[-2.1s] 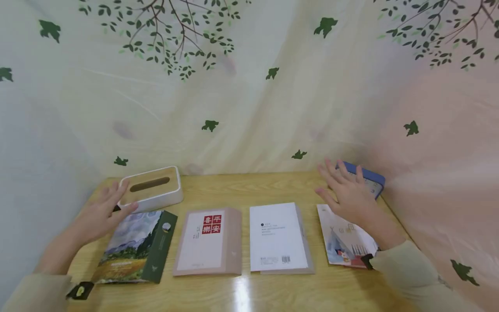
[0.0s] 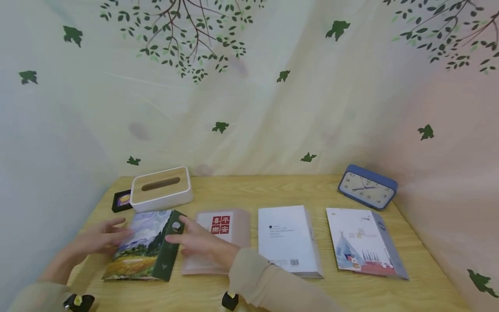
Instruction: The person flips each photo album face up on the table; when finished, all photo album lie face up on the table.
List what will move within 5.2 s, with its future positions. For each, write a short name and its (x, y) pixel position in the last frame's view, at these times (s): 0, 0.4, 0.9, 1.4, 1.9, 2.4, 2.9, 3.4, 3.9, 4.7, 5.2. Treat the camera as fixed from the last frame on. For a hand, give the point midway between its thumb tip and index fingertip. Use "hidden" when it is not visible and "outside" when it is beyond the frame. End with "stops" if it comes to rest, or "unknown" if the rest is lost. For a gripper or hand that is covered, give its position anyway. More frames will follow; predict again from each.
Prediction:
green landscape-painting photo album: (147, 245) (147, 245) (147, 245) (148, 245) (142, 250) (139, 247) (139, 248) (144, 245) (149, 237) (150, 230) (146, 229)
right hand: (174, 225) (171, 225) (166, 233) (165, 234) (161, 235) (166, 229) (166, 234) (159, 236) (158, 228) (159, 216) (157, 215)

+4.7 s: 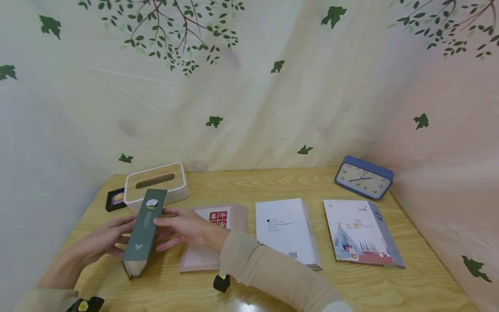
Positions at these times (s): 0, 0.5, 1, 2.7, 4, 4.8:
green landscape-painting photo album: (144, 232) (140, 231) (139, 231) (137, 236) (135, 242) (136, 243)
right hand: (153, 217) (151, 216) (151, 216) (155, 225) (159, 230) (159, 230)

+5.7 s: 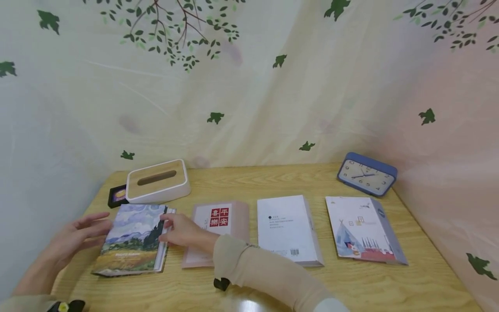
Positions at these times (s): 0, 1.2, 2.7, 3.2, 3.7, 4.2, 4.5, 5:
left hand: (111, 219) (171, 206) (192, 224) (193, 224) stops
right hand: (160, 228) (218, 199) (233, 215) stops

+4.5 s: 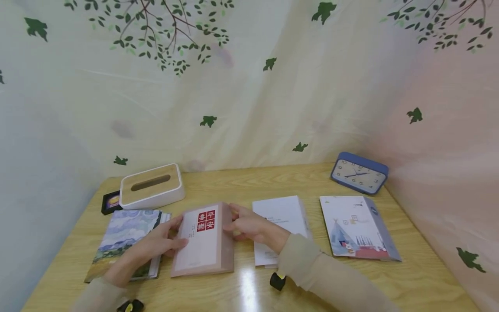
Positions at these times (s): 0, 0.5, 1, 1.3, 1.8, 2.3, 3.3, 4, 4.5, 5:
pink photo album with red characters: (204, 240) (204, 242) (213, 240) (217, 236) (220, 229) (223, 226) (215, 226) (213, 227) (213, 226) (208, 228)
left hand: (189, 227) (190, 230) (198, 231) (202, 227) (208, 220) (211, 219) (209, 212) (210, 214) (208, 212) (199, 213)
right hand: (228, 216) (226, 217) (227, 212) (226, 207) (227, 200) (228, 198) (224, 200) (223, 199) (220, 204) (217, 215)

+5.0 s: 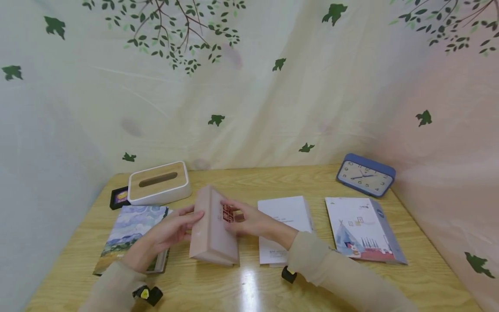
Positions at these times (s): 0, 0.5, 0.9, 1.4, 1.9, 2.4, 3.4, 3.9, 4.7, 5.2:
pink photo album with red characters: (214, 225) (213, 229) (213, 231) (212, 231) (212, 233) (213, 234) (206, 236) stops
left hand: (206, 210) (196, 211) (194, 213) (193, 215) (194, 218) (195, 219) (189, 217) (200, 205) (258, 215) (263, 221)
right hand: (223, 213) (224, 216) (226, 217) (227, 219) (227, 220) (227, 221) (230, 222) (238, 211) (299, 201) (305, 207)

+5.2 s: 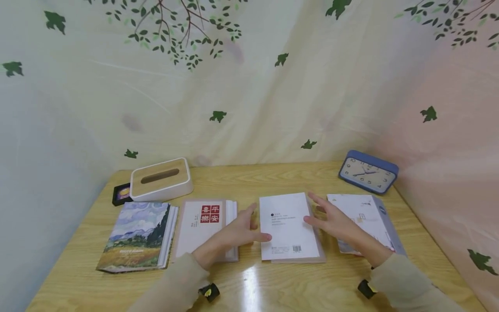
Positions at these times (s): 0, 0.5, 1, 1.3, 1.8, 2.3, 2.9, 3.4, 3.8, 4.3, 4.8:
white photo album with barcode: (291, 227) (291, 227) (291, 229) (291, 228) (291, 229) (291, 228) (291, 226) (289, 219) (293, 216) (297, 216) (298, 216)
left hand: (264, 218) (270, 223) (267, 224) (267, 224) (267, 224) (268, 224) (268, 223) (271, 217) (283, 215) stops
right hand: (307, 204) (308, 210) (309, 214) (308, 214) (308, 215) (309, 213) (311, 208) (303, 198) stops

